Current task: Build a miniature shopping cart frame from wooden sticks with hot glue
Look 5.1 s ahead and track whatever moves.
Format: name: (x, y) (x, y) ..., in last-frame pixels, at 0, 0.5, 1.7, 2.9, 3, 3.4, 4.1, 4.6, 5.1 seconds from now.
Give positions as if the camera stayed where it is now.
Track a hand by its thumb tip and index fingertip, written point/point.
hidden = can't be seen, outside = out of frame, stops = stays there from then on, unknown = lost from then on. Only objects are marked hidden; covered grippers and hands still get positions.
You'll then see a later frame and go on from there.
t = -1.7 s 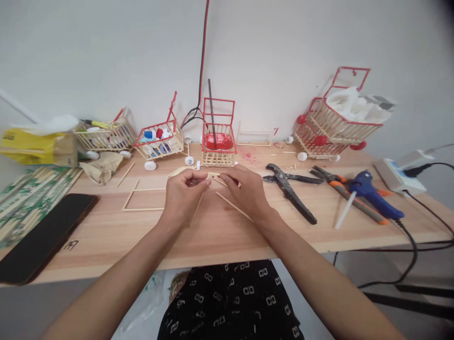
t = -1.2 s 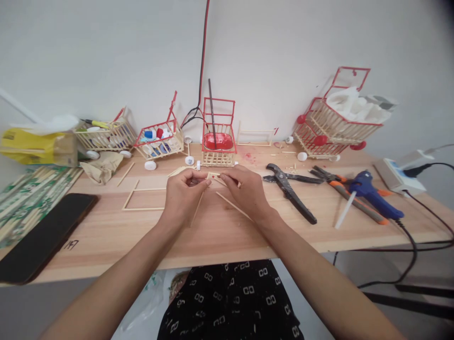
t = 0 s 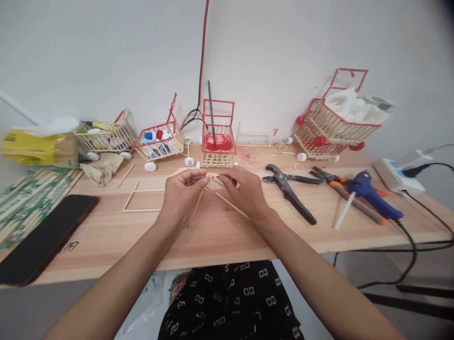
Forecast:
left hand: (212, 178)/(209, 173) (211, 179)/(208, 175) (200, 169)/(203, 172) (211, 179)/(211, 188) stops

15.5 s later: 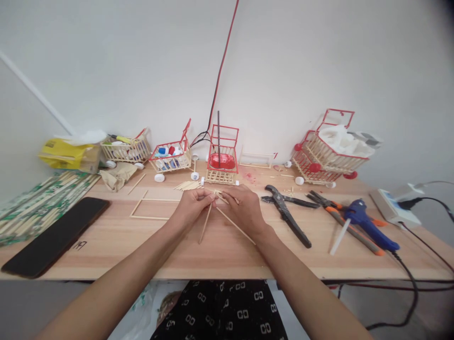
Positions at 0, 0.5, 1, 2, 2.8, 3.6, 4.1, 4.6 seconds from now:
left hand: (219, 196)/(216, 204) (219, 196)/(216, 204) (218, 196)/(216, 205) (219, 196)/(216, 205) (219, 196)/(217, 204) (219, 195)/(217, 204) (219, 195)/(217, 204) (207, 185)/(208, 185)

